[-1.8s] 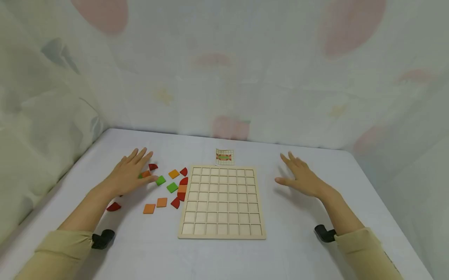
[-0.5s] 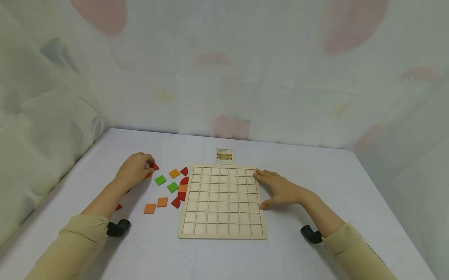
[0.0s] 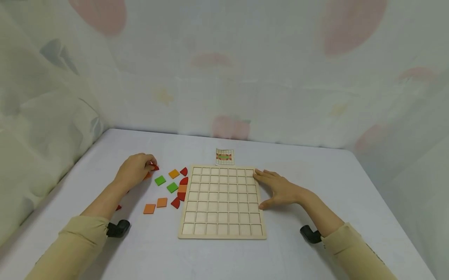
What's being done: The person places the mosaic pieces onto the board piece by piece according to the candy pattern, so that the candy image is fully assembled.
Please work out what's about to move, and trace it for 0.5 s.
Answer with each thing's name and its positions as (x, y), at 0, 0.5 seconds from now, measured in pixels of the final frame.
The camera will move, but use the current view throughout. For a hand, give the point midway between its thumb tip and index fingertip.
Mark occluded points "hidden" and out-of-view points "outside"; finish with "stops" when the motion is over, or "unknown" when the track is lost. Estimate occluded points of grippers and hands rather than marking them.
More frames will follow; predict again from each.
red quarter-circle tile: (155, 167) (173, 168)
left hand: (148, 168) (167, 167)

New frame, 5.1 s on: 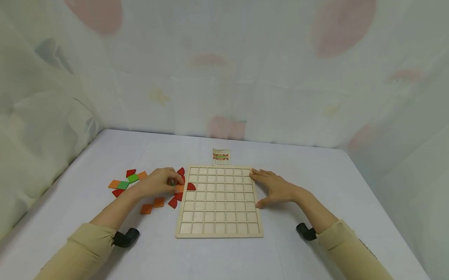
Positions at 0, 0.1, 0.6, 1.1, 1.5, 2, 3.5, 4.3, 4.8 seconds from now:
orange square tile: (180, 188) (180, 188) (180, 188) (182, 186) (186, 188) (190, 194) stops
left hand: (175, 189) (176, 189) (175, 189) (177, 185) (182, 187) (186, 193) (186, 195) (185, 193) (177, 173)

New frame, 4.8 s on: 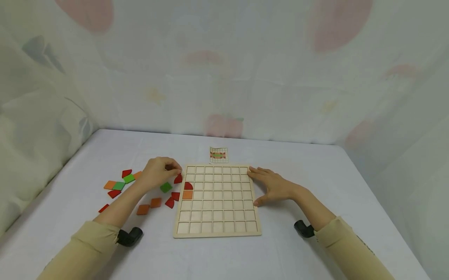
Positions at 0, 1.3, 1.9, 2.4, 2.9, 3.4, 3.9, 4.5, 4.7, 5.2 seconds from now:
red quarter-circle tile: hidden (177, 171) (177, 172) (183, 171) (186, 179) (188, 196) (186, 203) stops
left hand: (174, 173) (171, 172) (170, 172) (177, 170) (181, 177) (184, 195) (183, 201) (183, 204) stops

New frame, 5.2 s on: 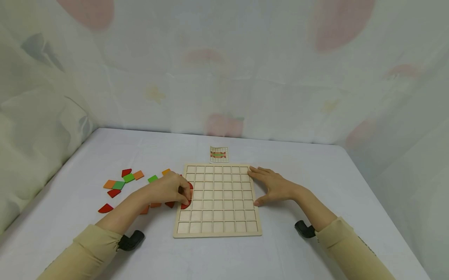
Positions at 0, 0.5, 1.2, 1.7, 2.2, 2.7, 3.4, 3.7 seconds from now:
left hand: (182, 205) (179, 190) (164, 172) (175, 180) (174, 180) (174, 180) (173, 178) (175, 176)

